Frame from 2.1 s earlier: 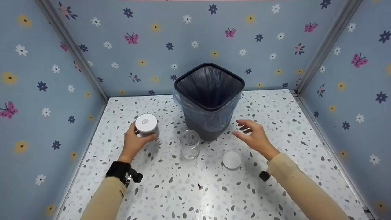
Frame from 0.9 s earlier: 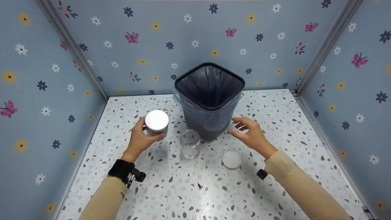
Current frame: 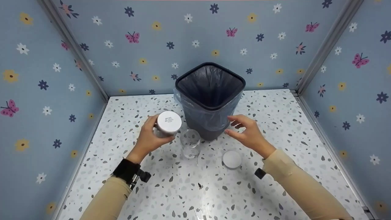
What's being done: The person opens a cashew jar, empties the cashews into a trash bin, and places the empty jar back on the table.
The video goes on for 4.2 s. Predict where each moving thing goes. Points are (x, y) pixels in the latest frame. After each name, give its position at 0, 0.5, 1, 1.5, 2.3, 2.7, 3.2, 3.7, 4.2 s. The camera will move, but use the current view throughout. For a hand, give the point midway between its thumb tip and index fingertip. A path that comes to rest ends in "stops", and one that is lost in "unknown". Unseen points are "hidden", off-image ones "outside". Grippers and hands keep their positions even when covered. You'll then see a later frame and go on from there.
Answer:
clear plastic jar of cashews: (166, 128) (172, 128) (178, 130) (185, 132) (196, 136) (200, 137) (202, 138) (207, 140) (213, 142)
white jar lid with printed text: (169, 122) (177, 123) (184, 125) (192, 128) (205, 132) (209, 134) (213, 135) (217, 135) (224, 135)
left hand: (165, 123) (172, 124) (178, 127) (185, 129) (195, 133) (199, 135) (203, 135) (207, 138) (210, 141)
right hand: (223, 122) (220, 123) (217, 125) (212, 127) (207, 130) (205, 131) (205, 131) (209, 132) (216, 131)

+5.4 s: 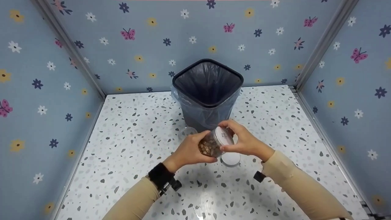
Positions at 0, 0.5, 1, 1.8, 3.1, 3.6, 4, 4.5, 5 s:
clear plastic jar of cashews: (212, 144) (209, 146) (207, 146) (207, 142) (205, 143) stops
white jar lid with printed text: (224, 138) (221, 142) (219, 143) (218, 136) (216, 139) (215, 141) (215, 140) stops
left hand: (212, 145) (207, 147) (205, 147) (205, 143) (201, 144) stops

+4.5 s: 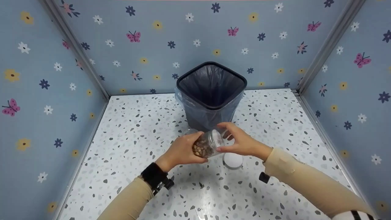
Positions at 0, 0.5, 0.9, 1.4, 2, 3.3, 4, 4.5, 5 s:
right hand: (212, 134) (213, 135) (212, 137) (212, 139) (213, 142) (212, 136) (212, 139) (213, 142) (213, 143)

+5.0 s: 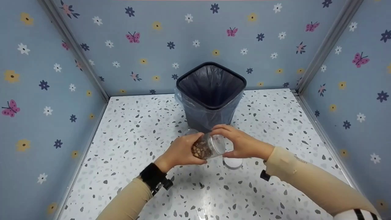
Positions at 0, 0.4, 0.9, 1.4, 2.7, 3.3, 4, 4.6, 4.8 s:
clear plastic jar of cashews: (206, 147) (206, 146) (205, 146) (205, 146) (200, 143) (198, 141) (197, 139) (196, 136) (197, 135)
white jar lid with printed text: (218, 143) (217, 141) (218, 141) (218, 141) (221, 139) (224, 137) (229, 136) (232, 134) (234, 133)
left hand: (202, 147) (203, 146) (202, 147) (202, 147) (196, 144) (195, 143) (194, 140) (193, 137) (194, 136)
right hand: (212, 143) (210, 138) (210, 138) (210, 139) (213, 136) (217, 134) (220, 133) (223, 131) (225, 130)

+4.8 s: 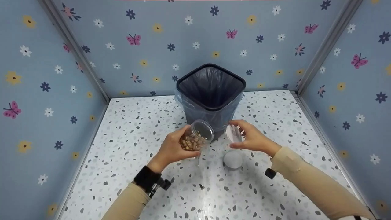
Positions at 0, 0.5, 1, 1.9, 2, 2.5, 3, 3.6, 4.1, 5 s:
white jar lid with printed text: (233, 134) (238, 133) (241, 130) (247, 129) (248, 129) (250, 129) (251, 132) (253, 136) (253, 139) (251, 143)
right hand: (225, 131) (230, 129) (233, 127) (240, 125) (240, 125) (243, 126) (244, 129) (245, 132) (245, 136) (244, 139)

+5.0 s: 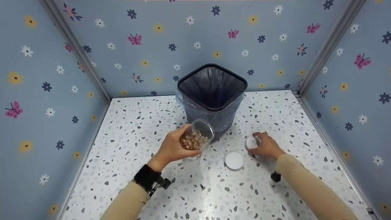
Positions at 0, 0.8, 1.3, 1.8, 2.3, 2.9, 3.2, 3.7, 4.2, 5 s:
right hand: (246, 140) (246, 141) (246, 141) (246, 138) (248, 131) (248, 121) (249, 117) (250, 107) (250, 98) (251, 89)

